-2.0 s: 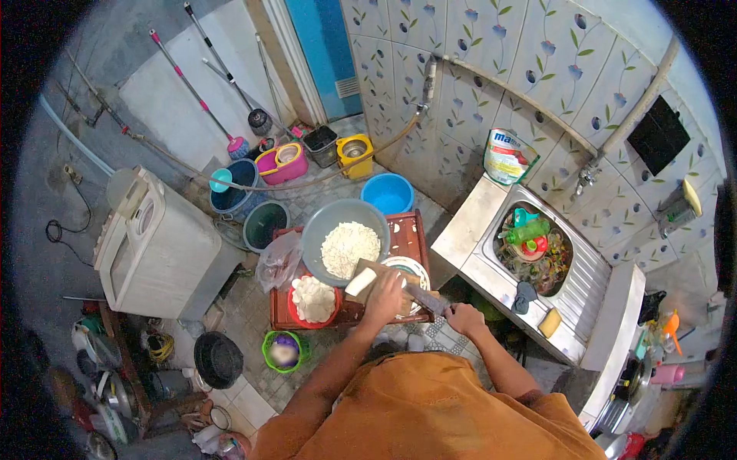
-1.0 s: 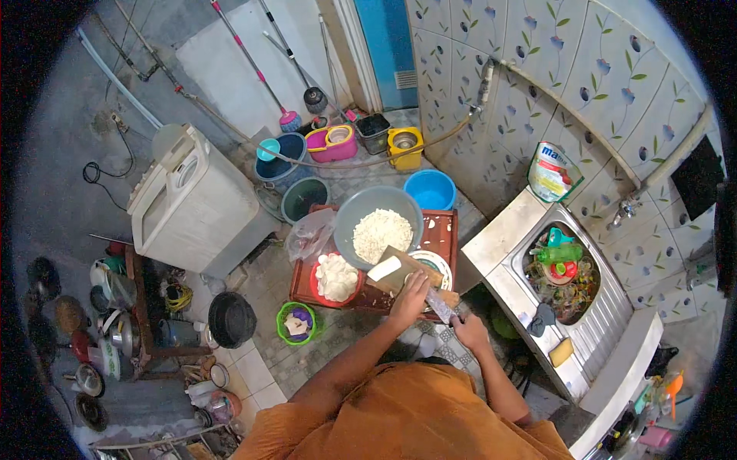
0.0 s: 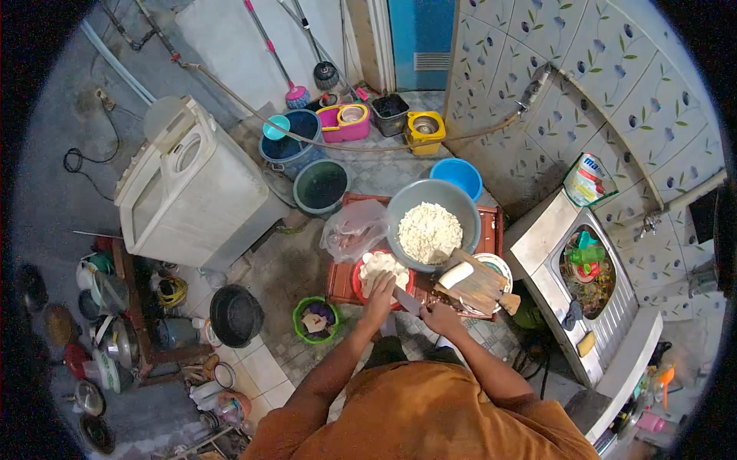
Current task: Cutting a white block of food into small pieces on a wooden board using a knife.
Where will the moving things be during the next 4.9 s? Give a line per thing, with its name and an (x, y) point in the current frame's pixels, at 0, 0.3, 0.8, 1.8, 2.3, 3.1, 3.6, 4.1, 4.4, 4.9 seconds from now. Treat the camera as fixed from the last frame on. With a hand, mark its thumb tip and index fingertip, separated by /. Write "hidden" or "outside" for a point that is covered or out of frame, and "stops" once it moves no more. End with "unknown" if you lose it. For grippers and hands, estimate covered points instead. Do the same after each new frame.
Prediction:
kitchen knife with dark handle: (410, 304) (401, 292) (419, 314) (451, 323) (486, 311) (479, 300) (481, 303) (479, 303) (481, 302) (478, 296)
white block of food: (456, 275) (456, 275) (456, 275) (456, 275) (461, 270) (476, 285) stops
left hand: (387, 291)/(394, 277) (379, 286)/(389, 275) (385, 285)/(388, 274) (423, 295)/(430, 295) (455, 274)/(451, 262) (467, 286)/(468, 274) (468, 275)/(466, 271) (466, 272)/(463, 270) (465, 272)/(463, 262) (464, 274)/(462, 271)
right hand: (422, 309)/(427, 314) (410, 300)/(421, 307) (427, 328)/(434, 337) (458, 340)/(463, 343) (488, 335)/(489, 335) (483, 322)/(481, 323) (486, 315)/(488, 313) (485, 315)/(486, 313) (485, 313)/(487, 314) (481, 309)/(486, 311)

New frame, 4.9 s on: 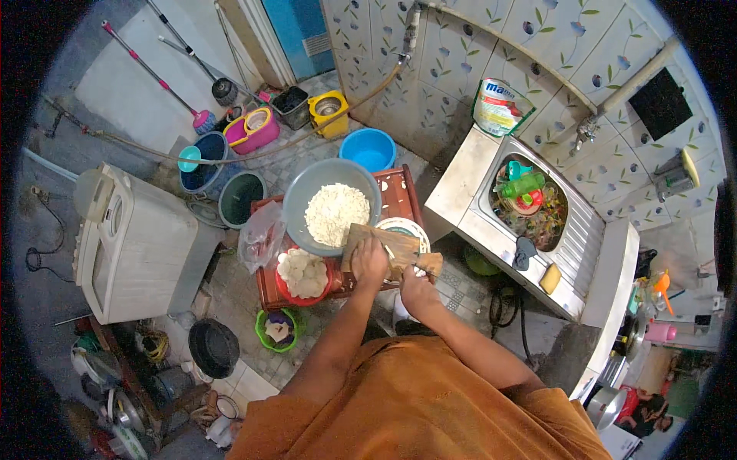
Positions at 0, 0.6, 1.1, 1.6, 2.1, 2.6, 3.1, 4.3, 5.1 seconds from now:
kitchen knife with dark handle: (396, 266) (390, 251) (391, 250) (388, 250) (399, 259) (401, 266) (394, 268) stops

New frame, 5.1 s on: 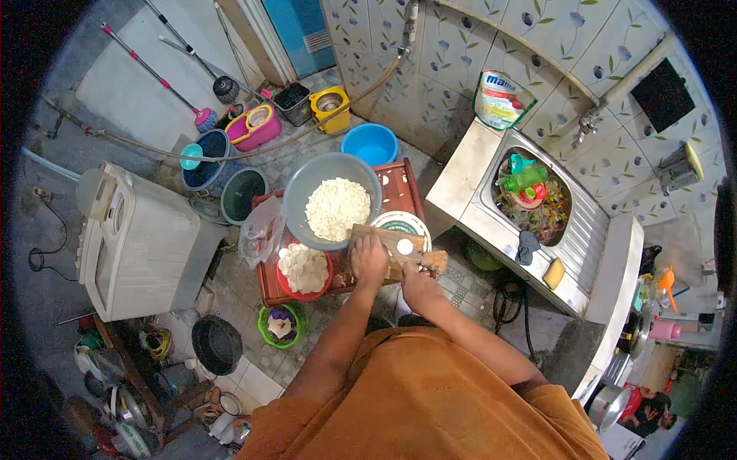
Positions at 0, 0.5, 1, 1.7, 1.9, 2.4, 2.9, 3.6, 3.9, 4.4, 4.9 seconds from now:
right hand: (404, 276)/(410, 272) (404, 279)/(410, 272) (397, 276)/(404, 272) (402, 279)/(408, 273) (410, 287)/(413, 289) (406, 284)/(415, 287) (405, 283)/(417, 287) (404, 287)/(417, 287) (404, 282)/(416, 285) (402, 279)/(413, 282) (395, 275)/(406, 274)

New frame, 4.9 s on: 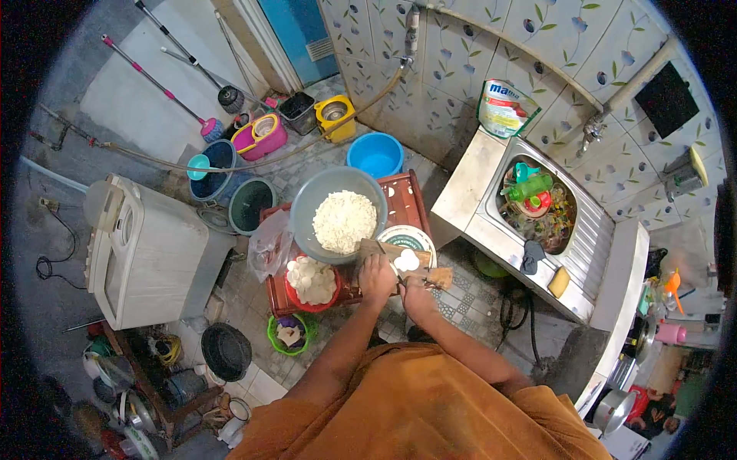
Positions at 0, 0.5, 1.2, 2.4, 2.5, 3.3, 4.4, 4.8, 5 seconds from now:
kitchen knife with dark handle: (391, 267) (405, 281) (401, 277) (397, 271) (397, 271) (396, 273) (392, 264) (396, 263) (401, 274)
right hand: (401, 288)/(412, 287) (416, 303)/(426, 309) (413, 301)/(418, 294) (411, 294)/(413, 290) (411, 295)/(413, 290) (412, 292)/(412, 286) (405, 287)/(406, 282) (403, 287)/(404, 276) (406, 296)/(407, 286)

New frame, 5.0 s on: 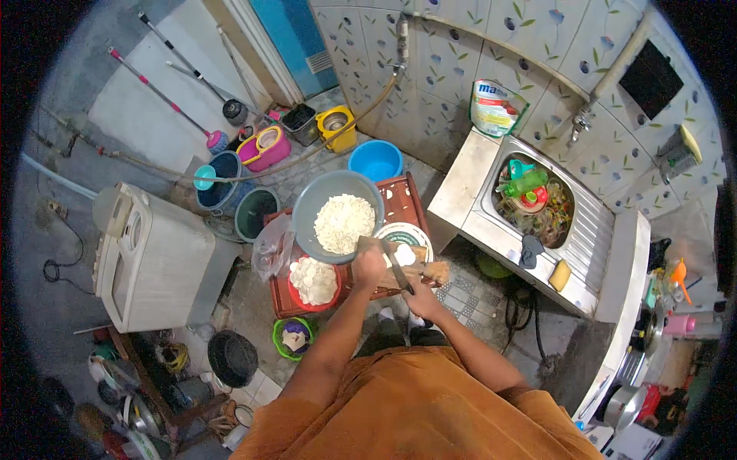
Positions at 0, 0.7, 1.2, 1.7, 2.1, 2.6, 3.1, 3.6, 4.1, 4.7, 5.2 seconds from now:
right hand: (404, 291)/(405, 282) (408, 314)/(410, 297) (397, 299)/(400, 278) (399, 301)/(402, 282) (398, 298)/(401, 280) (399, 298)/(402, 282) (403, 298)/(405, 291) (399, 295)/(406, 292) (400, 290)/(404, 288) (407, 291)/(412, 281) (415, 294)/(417, 276)

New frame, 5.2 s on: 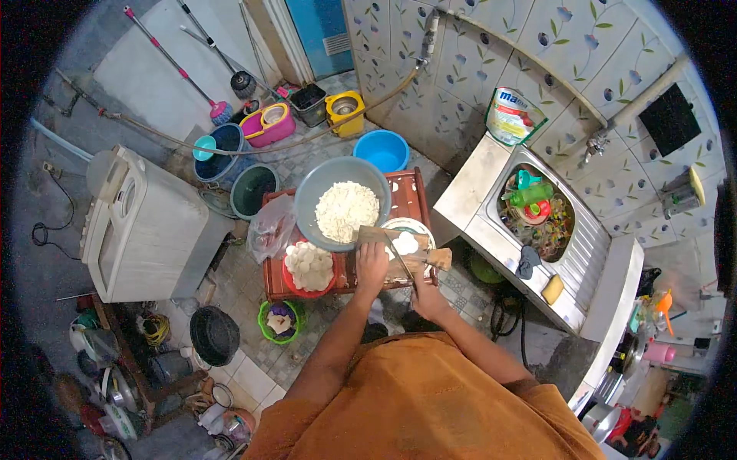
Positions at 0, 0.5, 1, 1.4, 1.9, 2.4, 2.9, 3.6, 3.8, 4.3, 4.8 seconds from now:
right hand: (414, 291)/(418, 273) (415, 301)/(417, 282) (414, 301)/(417, 281) (414, 302)/(417, 283) (410, 296)/(412, 278) (408, 295)/(409, 277) (405, 292)/(410, 285) (407, 287)/(407, 280) (405, 285)/(406, 278) (401, 282)/(410, 279) (411, 299)/(422, 299)

